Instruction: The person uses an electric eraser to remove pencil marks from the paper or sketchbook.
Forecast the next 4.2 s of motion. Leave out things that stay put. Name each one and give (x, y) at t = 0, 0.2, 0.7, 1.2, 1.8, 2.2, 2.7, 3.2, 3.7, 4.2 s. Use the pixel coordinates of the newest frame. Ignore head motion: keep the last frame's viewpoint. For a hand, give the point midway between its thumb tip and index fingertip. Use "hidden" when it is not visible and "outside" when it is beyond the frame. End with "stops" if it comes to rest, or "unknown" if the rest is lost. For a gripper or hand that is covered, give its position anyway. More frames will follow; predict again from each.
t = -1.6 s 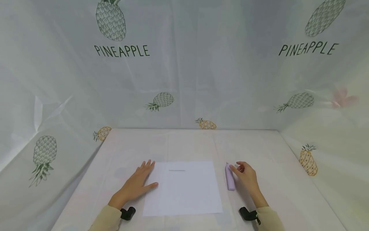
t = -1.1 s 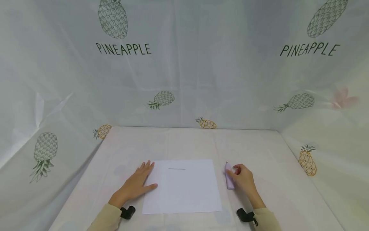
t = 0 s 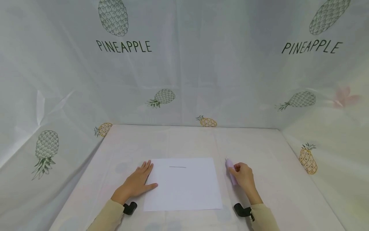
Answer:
lavender electric eraser: (231, 172) (232, 170) (233, 164) (232, 163) (233, 159) (233, 159) (232, 160) (227, 158) (216, 159) (205, 159)
right hand: (235, 172) (236, 170) (235, 166) (234, 164) (236, 158) (237, 157) (233, 158) (225, 157) (212, 158) (199, 161)

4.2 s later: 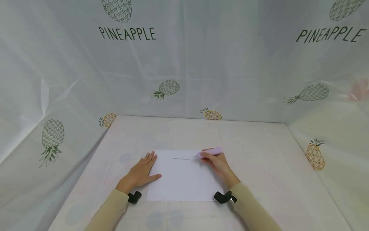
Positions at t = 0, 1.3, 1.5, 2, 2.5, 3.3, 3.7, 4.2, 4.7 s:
lavender electric eraser: (209, 153) (203, 152) stops

